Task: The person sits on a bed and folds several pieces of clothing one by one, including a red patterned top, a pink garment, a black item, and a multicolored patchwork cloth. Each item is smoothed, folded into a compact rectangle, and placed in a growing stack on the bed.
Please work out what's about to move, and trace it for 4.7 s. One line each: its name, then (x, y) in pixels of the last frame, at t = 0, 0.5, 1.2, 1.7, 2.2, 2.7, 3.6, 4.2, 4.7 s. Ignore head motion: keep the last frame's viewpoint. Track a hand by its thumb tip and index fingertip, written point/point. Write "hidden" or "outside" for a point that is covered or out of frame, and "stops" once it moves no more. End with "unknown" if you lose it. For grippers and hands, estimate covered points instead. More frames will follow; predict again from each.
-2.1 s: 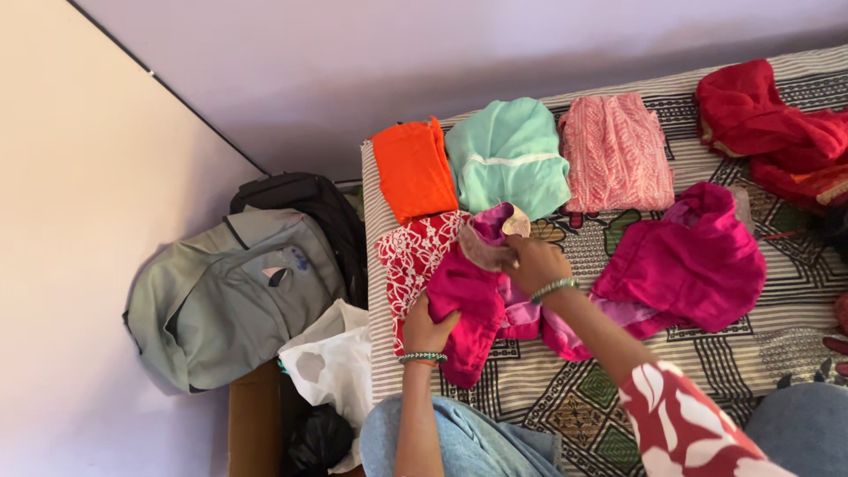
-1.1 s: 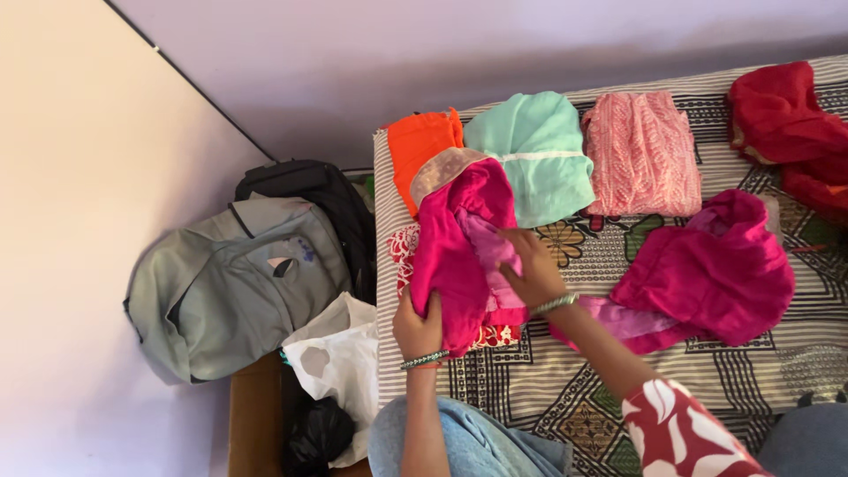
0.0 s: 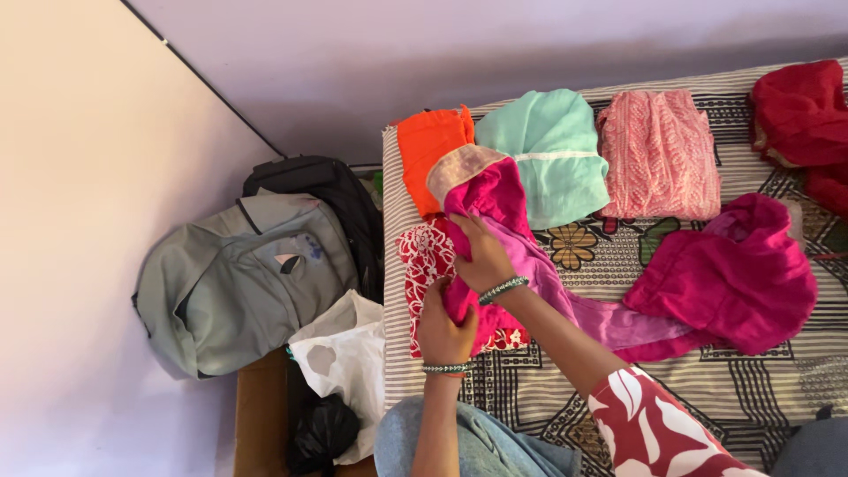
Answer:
magenta blouse with gold trim: (625, 294) (642, 289) (643, 290) (642, 287) (642, 290) (655, 285) (669, 296) (674, 301) (684, 304)
left hand: (475, 303)/(447, 277) (513, 334)/(510, 298) (521, 341)/(515, 306) (514, 331)/(509, 294) (525, 334)/(519, 290) (566, 375)/(560, 325) (588, 392)/(581, 350) (566, 373)/(560, 341) (593, 392)/(588, 354)
right hand: (457, 259)/(452, 213) (522, 261)/(519, 220) (490, 255)/(528, 227) (552, 268)/(553, 239) (528, 250)/(527, 222) (559, 270)/(557, 234) (565, 321)/(565, 286) (588, 333)/(596, 296) (554, 323)/(585, 296)

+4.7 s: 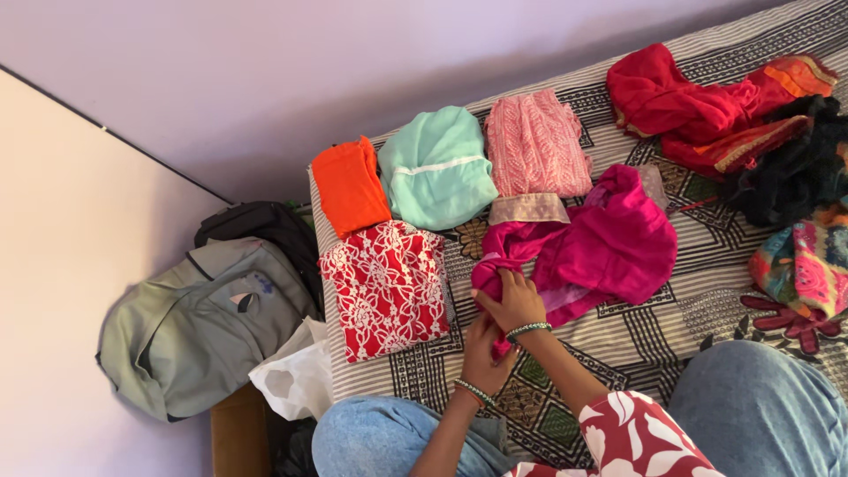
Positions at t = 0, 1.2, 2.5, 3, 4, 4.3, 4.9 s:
magenta blouse with gold trim: (578, 258) (583, 249) (509, 281) (528, 272) stops
left hand: (516, 349)/(506, 317) (543, 348)/(539, 298) (446, 270)/(429, 256) (503, 259)/(489, 239) (537, 312)/(510, 275) stops
right hand: (478, 296)/(503, 269) (551, 312)/(545, 284) (477, 332)/(473, 305) (506, 325)/(508, 300) (504, 286)/(517, 246) (508, 285)/(529, 243) (507, 278)/(525, 236)

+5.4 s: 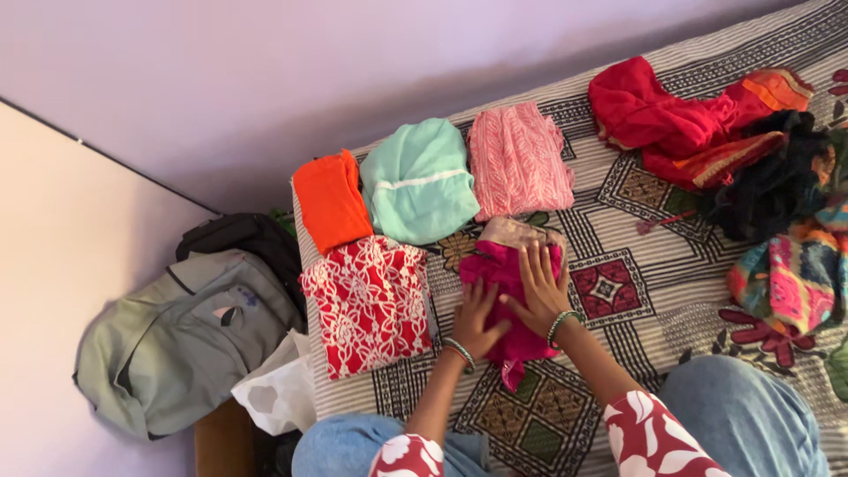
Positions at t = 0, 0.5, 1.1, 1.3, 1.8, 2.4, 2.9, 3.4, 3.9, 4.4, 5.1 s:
magenta blouse with gold trim: (513, 291) (514, 302) (516, 320) (517, 317) (535, 299) (530, 284) (527, 283) (522, 276) (518, 284) (524, 300) (474, 288)
left hand: (507, 326)/(494, 284) (471, 353)/(489, 311) (488, 368)/(483, 324) (485, 340)/(481, 320) (503, 279)/(489, 292) (537, 307)/(539, 293) (526, 305)/(532, 269) (528, 306)/(531, 269) (526, 301)/(529, 269) (540, 317)/(491, 316) (469, 300)/(441, 294)
right hand: (505, 301)/(523, 252) (544, 354)/(506, 312) (532, 338)/(518, 317) (535, 336)/(529, 312) (557, 300)/(570, 298) (556, 294)/(571, 285) (524, 304)/(544, 273) (526, 300)/(543, 269) (525, 301)/(540, 270) (554, 291)/(551, 272) (484, 323)/(506, 294)

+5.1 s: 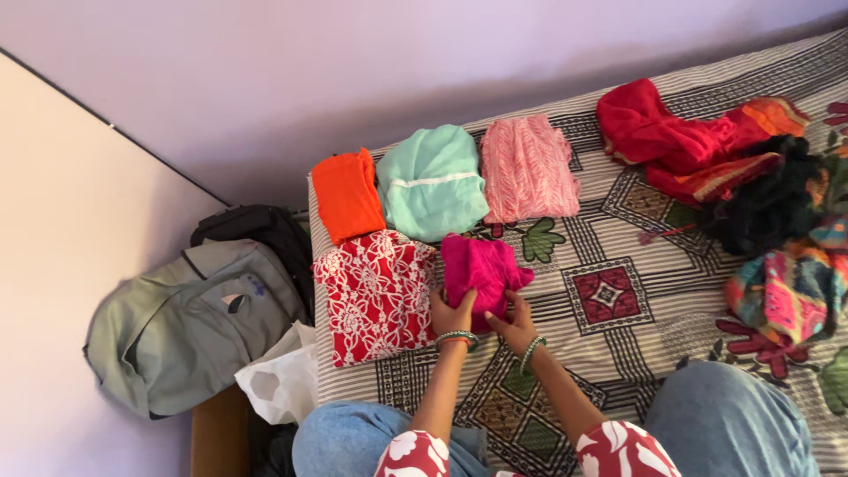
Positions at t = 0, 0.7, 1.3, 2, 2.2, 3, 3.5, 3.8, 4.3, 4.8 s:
magenta blouse with gold trim: (480, 278) (450, 258) (438, 246) (450, 261) (462, 265) stops
black garment: (766, 201) (766, 201) (766, 201) (766, 201) (766, 201) (767, 195) (705, 234) (596, 255) (517, 280) (477, 279)
left hand: (474, 290)/(447, 284) (467, 280)/(455, 251) (464, 275)/(449, 250) (466, 277)/(449, 251) (486, 283)/(459, 253) (568, 342)/(535, 299) (563, 346)/(536, 299) (545, 326)/(520, 291) (499, 301)/(494, 279) (442, 275)/(435, 275)
right hand: (487, 315)/(508, 290) (476, 278)/(498, 258) (474, 270)/(477, 243) (475, 283)/(488, 248) (500, 292)/(514, 256) (675, 265)/(694, 233) (591, 271)/(618, 242) (503, 302)/(516, 270) (465, 321)/(470, 284) (553, 268)/(571, 254)

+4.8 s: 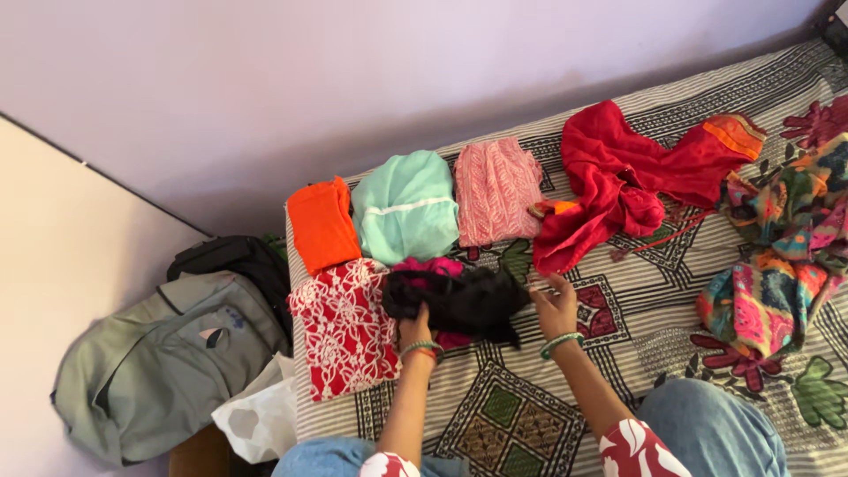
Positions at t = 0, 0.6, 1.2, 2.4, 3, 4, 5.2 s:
black garment: (457, 301) (450, 309) (452, 305) (495, 297) (495, 298) (517, 203) (527, 263)
red blouse with orange trim: (629, 175) (632, 176) (750, 154) (723, 171) stops
left hand: (422, 298)/(416, 298) (415, 307)/(412, 304) (414, 304)/(415, 307) (456, 304)/(449, 290) (408, 291)/(407, 268) (385, 197)/(407, 208) (556, 186)/(570, 165)
right hand: (531, 288)/(549, 273) (575, 221)/(596, 234) (662, 193)/(715, 176) (554, 293)/(558, 281) (596, 296)/(605, 293) (671, 192)/(665, 187) (486, 331)/(530, 255)

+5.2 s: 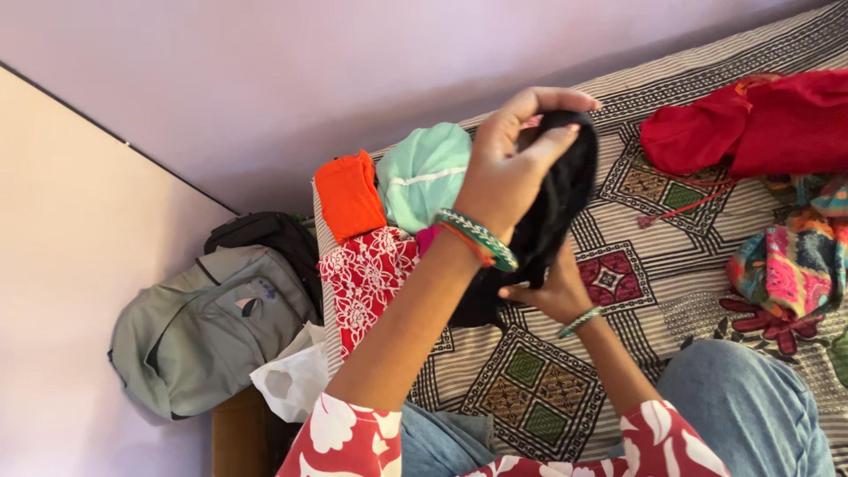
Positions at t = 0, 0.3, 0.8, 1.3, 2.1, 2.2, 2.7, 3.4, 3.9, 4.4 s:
black garment: (543, 219) (590, 199) (575, 187) (516, 269) (557, 282) (559, 282) (544, 280) (538, 290) (542, 291) (538, 276)
left hand: (572, 129)/(586, 107) (612, 145)/(622, 125) (544, 151)/(549, 127) (435, 221)/(432, 206) (586, 232)/(583, 195) (597, 245)/(597, 203) (553, 303)/(556, 273) (540, 326)/(537, 293) (544, 333)/(541, 299) (538, 313)/(535, 281)
right hand: (502, 293)/(547, 218) (497, 273)/(513, 246) (586, 214)/(597, 199) (520, 304)/(523, 279) (497, 325)/(503, 316) (498, 330)/(503, 318) (491, 324)/(499, 302) (490, 318)/(497, 295) (488, 323)/(494, 299) (491, 325)/(496, 300)

